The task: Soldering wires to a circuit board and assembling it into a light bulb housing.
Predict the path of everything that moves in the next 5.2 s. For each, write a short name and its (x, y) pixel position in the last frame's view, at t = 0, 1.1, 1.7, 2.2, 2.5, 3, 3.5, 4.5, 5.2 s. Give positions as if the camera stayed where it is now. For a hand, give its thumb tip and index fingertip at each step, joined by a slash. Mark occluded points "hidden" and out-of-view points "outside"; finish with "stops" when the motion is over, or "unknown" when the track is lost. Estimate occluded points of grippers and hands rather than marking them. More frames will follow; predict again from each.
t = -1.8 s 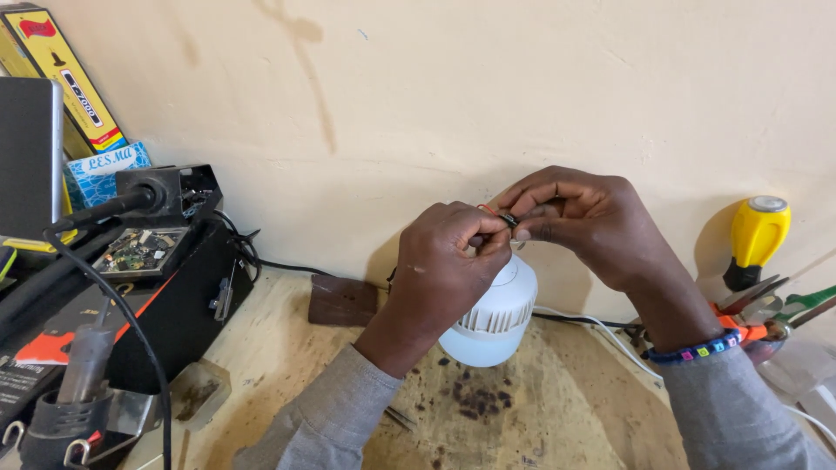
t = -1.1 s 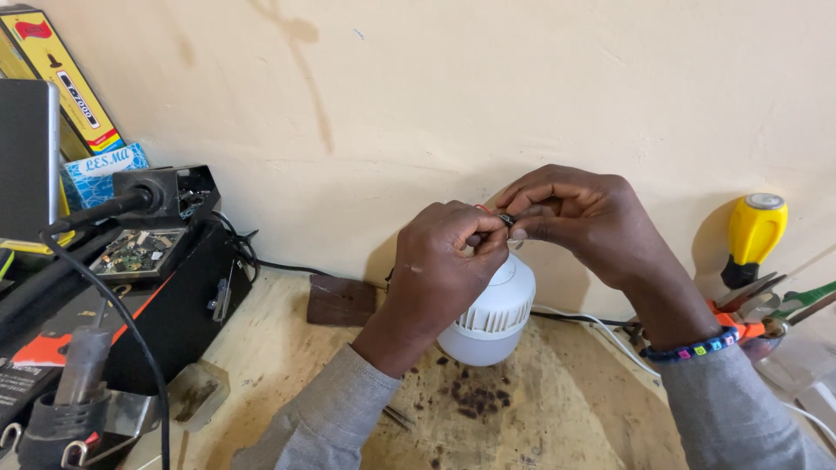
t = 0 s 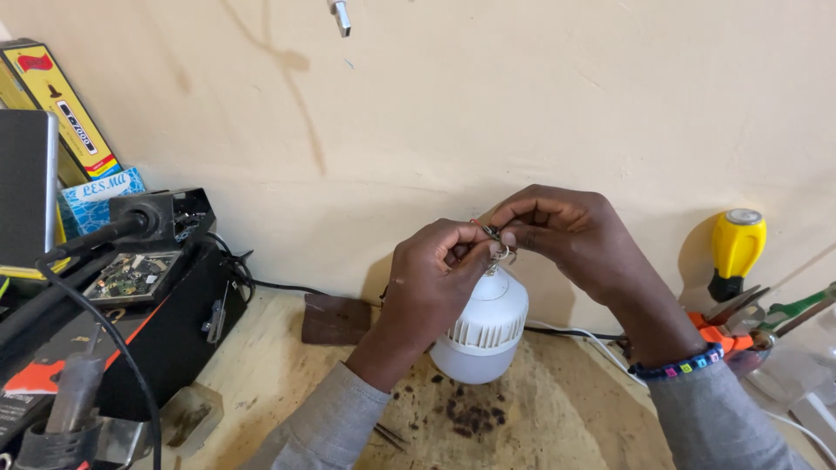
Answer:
white LED light bulb: (482, 326) (478, 325) (474, 324) (469, 323) stops
small green circuit board with wires: (492, 232) (485, 232) (479, 234) (479, 233) (477, 234) (479, 235) (473, 234) stops
left hand: (495, 248)/(497, 243) (482, 246)/(464, 224) (477, 246)/(459, 217) (473, 245)/(459, 212) (473, 247)/(462, 212) (471, 246)/(464, 207) (471, 247)/(466, 208) (469, 244)/(464, 205) (459, 236)/(456, 202)
right hand: (500, 239)/(493, 227) (500, 240)/(491, 226) (491, 242)/(482, 228) (487, 242)/(482, 227) (488, 243)/(483, 226) (485, 245)/(476, 221) (482, 245)/(472, 221) (484, 236)/(472, 215) (488, 239)/(476, 218)

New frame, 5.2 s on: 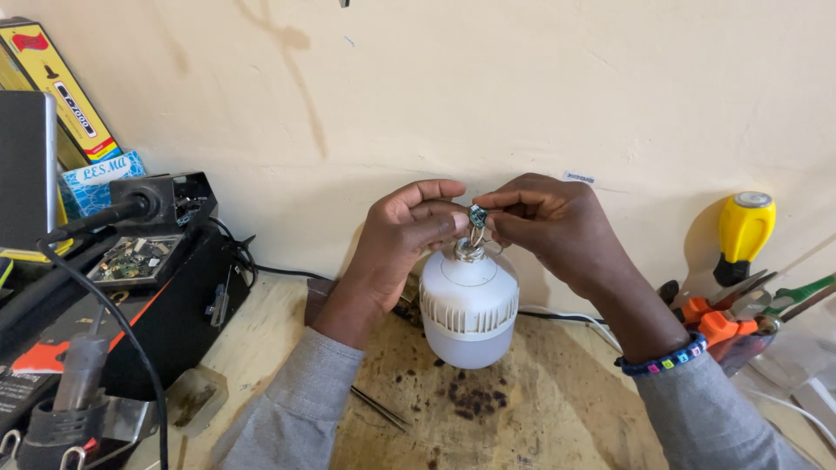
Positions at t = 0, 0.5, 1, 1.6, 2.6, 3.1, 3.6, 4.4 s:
white LED light bulb: (469, 308) (464, 307) (465, 310) (463, 308) (488, 275) (462, 310) stops
black corded soldering iron: (99, 219) (99, 219) (99, 219) (99, 219) (96, 215) (431, 109) (596, 184) (590, 182)
left hand: (466, 221)/(462, 188) (463, 219)/(458, 200) (459, 223)/(461, 204) (466, 227)/(468, 203) (479, 215)/(487, 203) (463, 219)/(469, 202) stops
right hand: (495, 226)/(483, 204) (484, 226)/(479, 201) (488, 226)/(467, 224) (494, 225)/(476, 218) (120, 228)/(118, 213) (544, 54)/(510, 87) (650, 155)/(640, 159) (624, 150)/(605, 162)

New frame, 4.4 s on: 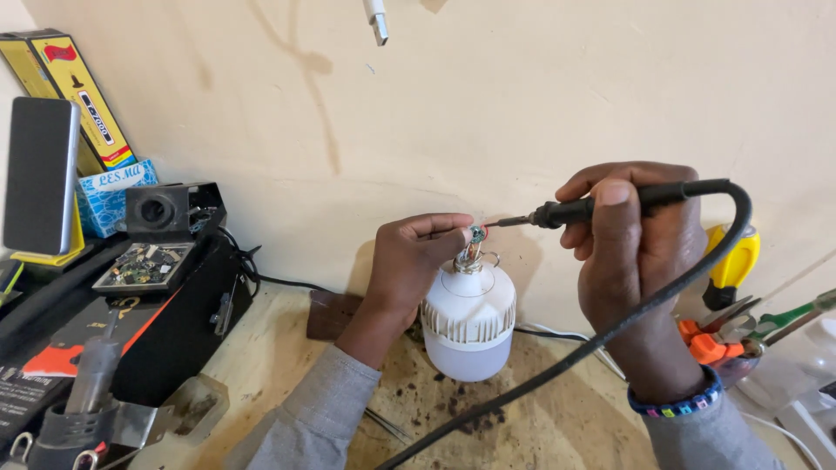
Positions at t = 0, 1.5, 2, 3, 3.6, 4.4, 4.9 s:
black corded soldering iron: (594, 206) (599, 209) (587, 212) (589, 217) (600, 219) (590, 223) (583, 226)
right hand: (622, 180)/(604, 188) (581, 183)/(605, 186) (572, 188)/(597, 189) (578, 190)/(607, 193) (606, 189)/(633, 196) (600, 189)/(629, 195) (584, 195)/(612, 197)

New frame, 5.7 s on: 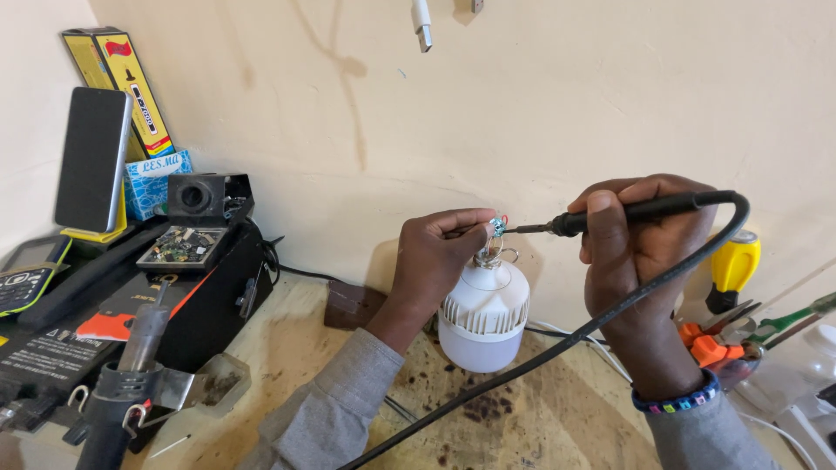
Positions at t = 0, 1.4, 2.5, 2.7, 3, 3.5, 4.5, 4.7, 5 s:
white LED light bulb: (485, 315) (483, 315) (491, 320) (487, 349) (513, 294) (470, 339) (488, 319) stops
small green circuit board with wires: (496, 226) (496, 228) (502, 233) (520, 238) (507, 237) (506, 235) (504, 233) (504, 233) (512, 235)
black corded soldering iron: (604, 218) (587, 225) (517, 176) (314, 131) (184, 160) (171, 224) stops
left hand: (493, 227)/(495, 214) (493, 228)/(493, 215) (491, 232)/(502, 215) (508, 235)/(523, 221) (495, 234)/(505, 222) (483, 229)/(485, 212) (500, 240)/(497, 217) (504, 251)/(499, 217) (495, 257)/(490, 223)
right hand: (605, 191)/(636, 196) (575, 206)/(608, 203) (488, 162)/(529, 154) (261, 124)/(287, 139) (158, 177)/(170, 172) (357, 196)/(345, 174) (521, 249)/(512, 218) (519, 265)/(515, 217) (523, 270)/(520, 215)

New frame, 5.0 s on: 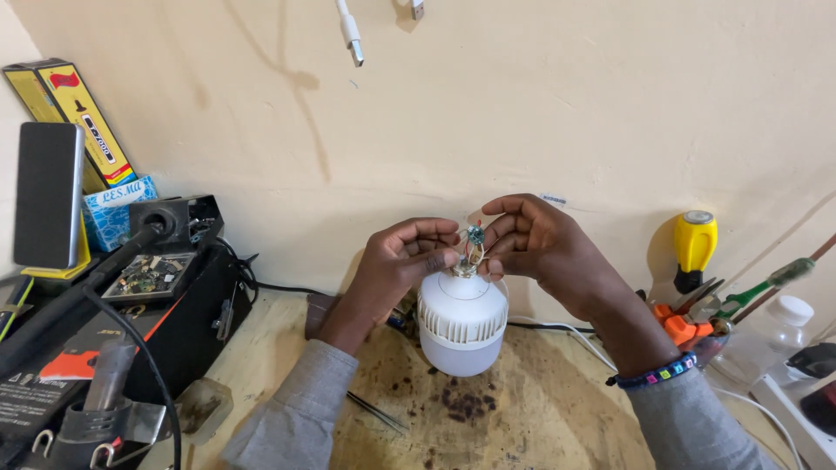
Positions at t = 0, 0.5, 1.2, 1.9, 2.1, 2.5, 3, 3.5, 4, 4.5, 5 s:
white LED light bulb: (462, 321) (472, 352) (466, 341) (475, 356) (477, 360) (486, 352) (496, 342) stops
small green circuit board with wires: (475, 235) (465, 242) (464, 242) (490, 261) (487, 256) (491, 251) (512, 226) stops
left hand: (460, 258)/(454, 224) (474, 285)/(478, 271) (479, 288)/(462, 264) (487, 318)/(481, 289) (484, 304)/(478, 280) (481, 362)/(502, 287) (479, 288)/(508, 272) (477, 297)/(504, 272) stops
right hand: (489, 268)/(482, 214) (492, 267)/(487, 212) (491, 335)/(466, 272) (525, 376)/(464, 281) (495, 309)/(486, 256) (493, 247)/(488, 252) (514, 228)/(502, 233) stops

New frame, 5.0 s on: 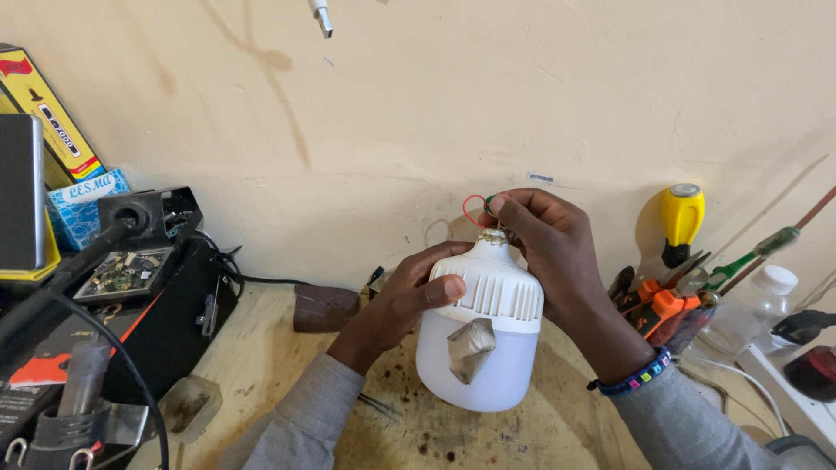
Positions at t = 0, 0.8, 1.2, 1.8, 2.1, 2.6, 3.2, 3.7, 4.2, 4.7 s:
white LED light bulb: (479, 324) (465, 347) (460, 346) (422, 347) (433, 344) (429, 351) (428, 354) (434, 320) (448, 322) (448, 323)
small green circuit board with wires: (491, 205) (468, 231) (465, 236) (431, 235) (441, 245) (436, 239) (423, 239) (408, 224) (439, 230) (441, 234)
white charging cable: (731, 369) (731, 369) (731, 369) (690, 357) (483, 247) (472, 231) (461, 244) (473, 227) (457, 234) (452, 235)
left hand: (458, 281)/(488, 249) (445, 327)/(482, 276) (449, 250)/(470, 238) (442, 260)/(450, 240) (445, 257)/(448, 235) (439, 248)/(437, 226) (431, 246)/(427, 228) (406, 229)/(404, 216) (435, 231)/(442, 223) (441, 233)/(443, 234)
right hand: (494, 204)/(483, 208) (475, 239)/(466, 221) (481, 231)/(470, 219) (500, 296)/(506, 305) (492, 254)/(497, 248) (472, 244)/(470, 229) (466, 260)/(470, 249) (479, 235)/(473, 226) (467, 239)/(459, 236) (467, 242)/(459, 241)

